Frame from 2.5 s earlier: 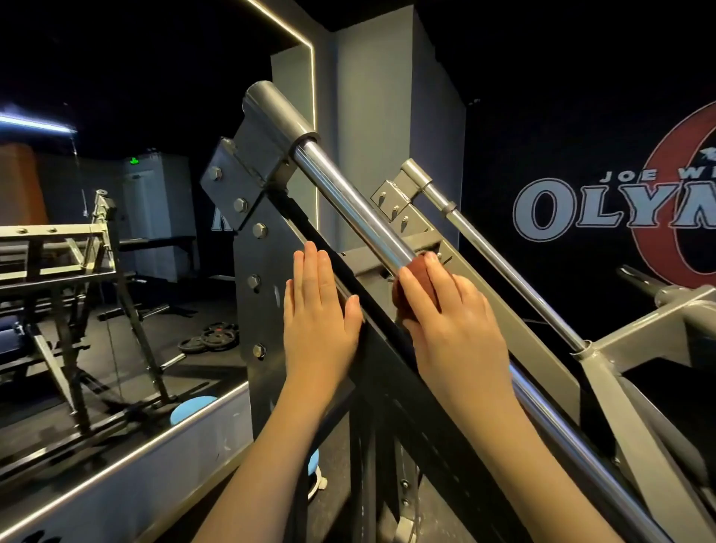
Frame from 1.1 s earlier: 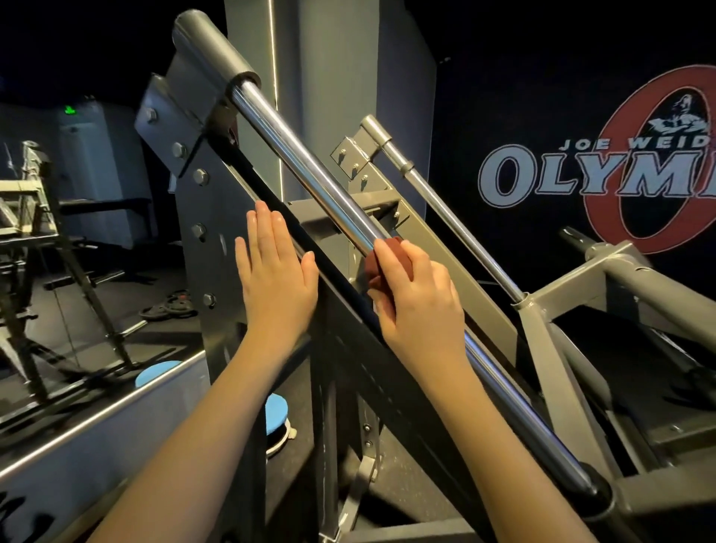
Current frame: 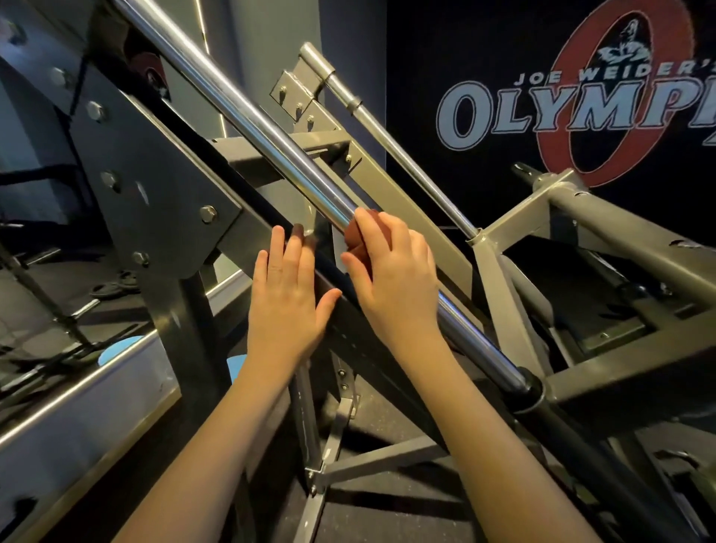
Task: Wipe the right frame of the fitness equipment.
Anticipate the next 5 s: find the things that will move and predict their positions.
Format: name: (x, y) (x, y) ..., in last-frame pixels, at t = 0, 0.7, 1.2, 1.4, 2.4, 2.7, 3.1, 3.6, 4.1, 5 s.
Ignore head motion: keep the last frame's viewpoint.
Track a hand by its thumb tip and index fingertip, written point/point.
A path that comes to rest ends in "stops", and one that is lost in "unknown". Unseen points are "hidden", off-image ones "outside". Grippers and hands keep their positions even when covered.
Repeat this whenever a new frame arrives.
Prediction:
reddish-brown cloth: (365, 233) (472, 345) (486, 360) (448, 341) (311, 279) (295, 267) (291, 263) (283, 255) (289, 259) (306, 287)
left hand: (335, 285)/(302, 238) (331, 285)/(301, 241) (335, 284)/(305, 240) (328, 283)/(305, 240) (242, 234)/(260, 198) (243, 237)/(257, 199) (245, 233)/(258, 198) (244, 230)/(258, 196) (249, 232)/(258, 195) (254, 240)/(261, 195)
right hand: (347, 249)/(365, 211) (447, 373)/(471, 322) (467, 388)/(488, 339) (424, 364)/(461, 315) (303, 311)/(319, 262) (281, 292)/(303, 249) (270, 275)/(301, 245) (261, 283)/(277, 239) (272, 284)/(294, 244) (285, 300)/(326, 273)

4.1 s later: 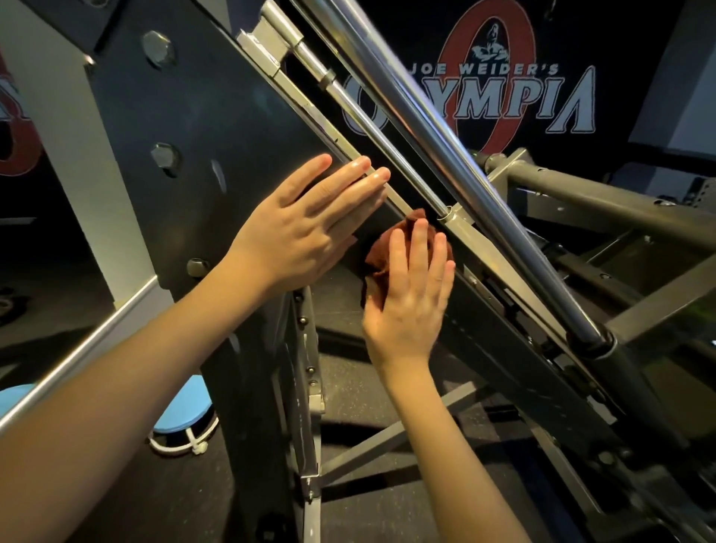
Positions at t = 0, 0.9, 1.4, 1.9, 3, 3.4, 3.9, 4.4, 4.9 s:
reddish-brown cloth: (396, 249) (416, 277) (423, 282) (439, 301) (485, 345) (510, 381) (527, 383) (546, 398) (546, 402)
left hand: (355, 221)/(383, 175) (362, 229)/(383, 174) (362, 229)/(383, 174) (364, 229)/(382, 176) (456, 328)/(485, 288) (457, 330)/(487, 290) (458, 329)/(485, 287) stops
right hand: (371, 280)/(405, 230) (389, 295)/(437, 259) (392, 299)/(440, 264) (414, 317)/(461, 285) (468, 350)/(519, 336) (512, 375)/(551, 383) (536, 379)/(572, 391) (561, 397)/(588, 413) (561, 399)/(583, 417)

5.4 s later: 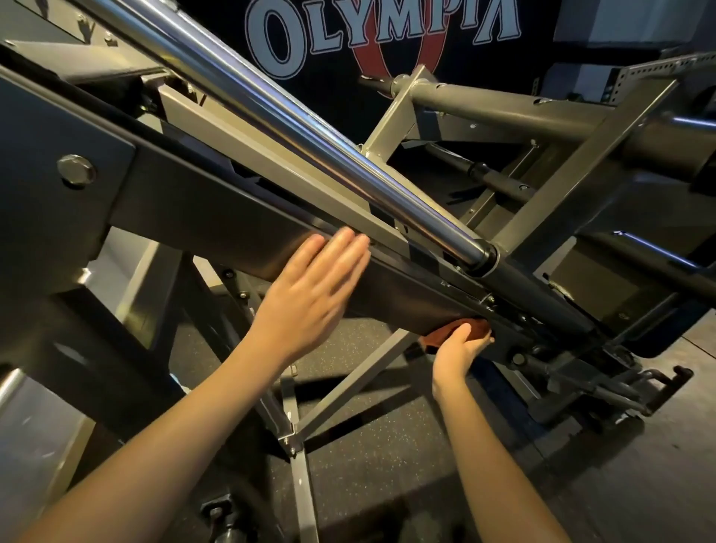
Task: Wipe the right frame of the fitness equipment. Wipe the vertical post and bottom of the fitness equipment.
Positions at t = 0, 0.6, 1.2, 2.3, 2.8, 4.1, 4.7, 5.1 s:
reddish-brown cloth: (454, 331) (482, 348) (456, 343) (439, 333) (412, 350) outside outside outside
left hand: (345, 288)/(365, 244) (390, 322)/(425, 286) (391, 323)/(426, 287) (387, 325)/(420, 292) (352, 336)/(365, 302) outside outside outside
right hand: (469, 326)/(494, 332) (495, 343)/(506, 356) (467, 339)/(487, 348) (435, 330)/(469, 320) (417, 342)/(430, 316) outside outside outside

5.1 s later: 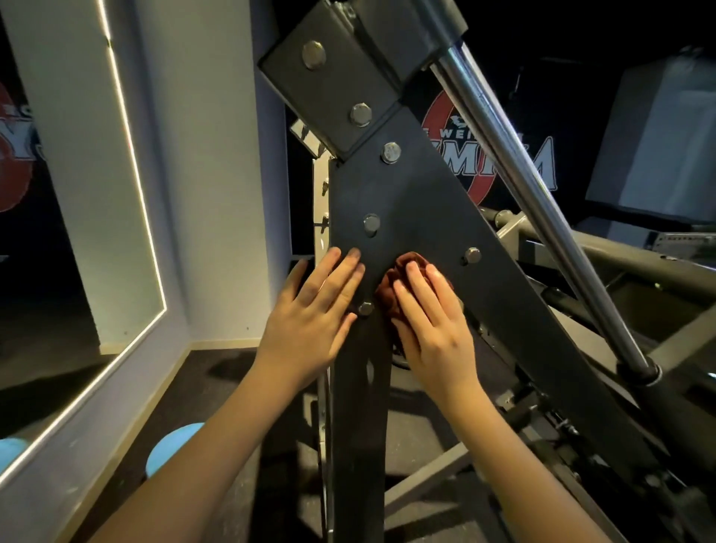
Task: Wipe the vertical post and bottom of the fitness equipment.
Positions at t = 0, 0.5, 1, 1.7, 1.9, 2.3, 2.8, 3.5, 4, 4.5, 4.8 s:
reddish-brown cloth: (403, 278) (403, 280) (395, 303) (372, 368) (368, 382) (362, 403) (363, 418) (375, 375) (367, 399) (356, 414) (374, 370)
left hand: (353, 309)/(355, 257) (354, 310)/(358, 258) (355, 313)/(359, 260) (356, 319)/(357, 265) (358, 320)/(358, 266) (358, 320)/(357, 268) (342, 375)/(353, 329) (342, 374)/(355, 331) (342, 373)/(354, 331) (340, 380)/(350, 336) (342, 380)/(353, 336)
right hand: (398, 305)/(398, 274) (399, 303)/(403, 277) (388, 330)/(394, 301) (367, 385)/(377, 368) (365, 396)/(376, 380) (360, 421)/(370, 398) (358, 431)/(373, 404) (362, 388)/(384, 358) (355, 419)/(374, 382) (348, 430)/(372, 395) (372, 384)/(394, 352)

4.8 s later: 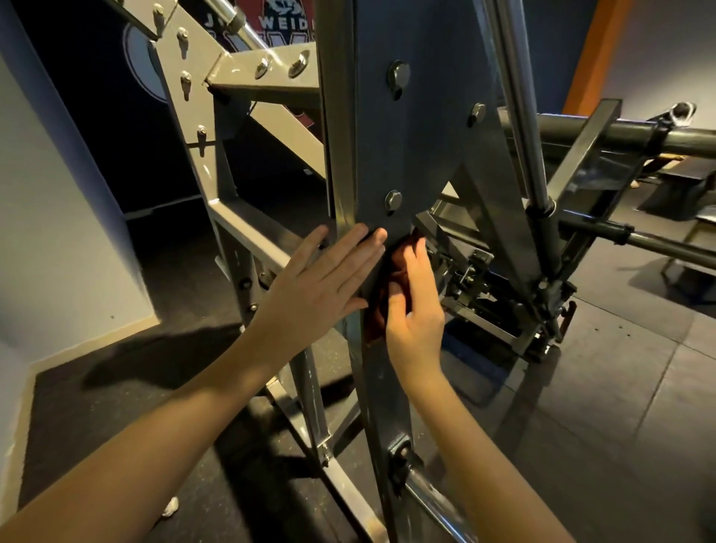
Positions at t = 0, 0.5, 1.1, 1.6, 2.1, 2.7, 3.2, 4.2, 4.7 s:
reddish-brown cloth: (395, 274) (384, 330) (387, 394) (382, 390) (385, 407) (387, 375) (386, 404) (438, 464) (416, 474)
left hand: (369, 296)/(382, 240) (369, 296)/(381, 239) (368, 297)/(382, 240) (368, 296)/(381, 247) (366, 354)/(387, 315) (363, 353)/(387, 314) (368, 357)/(389, 316) (402, 427)/(414, 390) (386, 465)/(415, 437)
right hand: (396, 289)/(413, 247) (384, 341)/(404, 300) (392, 384)/(415, 359) (389, 377)/(413, 352) (393, 392)/(417, 372) (380, 378)/(407, 351) (382, 402)/(409, 376) (432, 469)/(442, 441) (410, 483)/(421, 451)

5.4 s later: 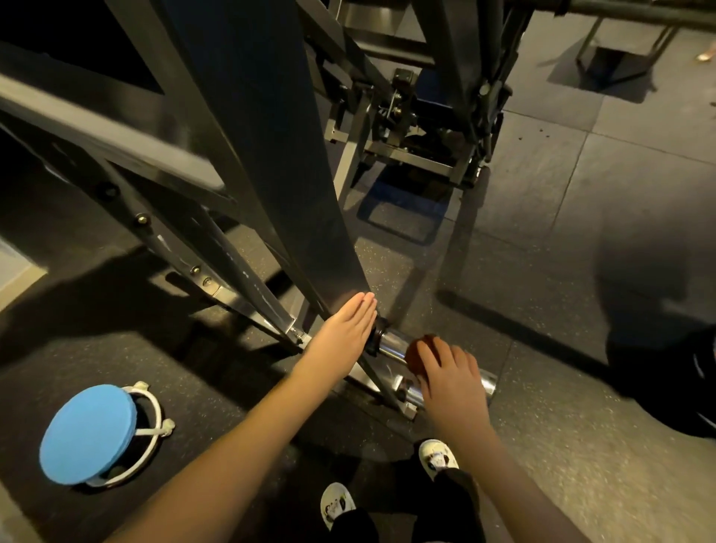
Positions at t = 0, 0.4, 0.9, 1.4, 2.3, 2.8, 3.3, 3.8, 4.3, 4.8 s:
reddish-brown cloth: (421, 354) (391, 343) (408, 351) (434, 363) (412, 353) (397, 347) (379, 330) (97, 184) (150, 152) (185, 156)
left hand: (358, 340)/(381, 306) (358, 341)/(382, 306) (360, 341)/(383, 305) (372, 343)/(381, 304) (369, 343)/(381, 305) (368, 343)/(383, 306) (270, 298)/(282, 265) (108, 174)/(154, 124) (76, 163)/(145, 120) (107, 175)/(154, 150)
right hand: (414, 384)/(421, 345) (391, 358)/(393, 330) (406, 378)/(409, 342) (430, 393)/(437, 357) (409, 375)/(414, 342) (395, 370)/(399, 334) (359, 341)/(384, 298) (92, 222)/(113, 155) (142, 168)/(151, 147) (189, 198)/(187, 145)

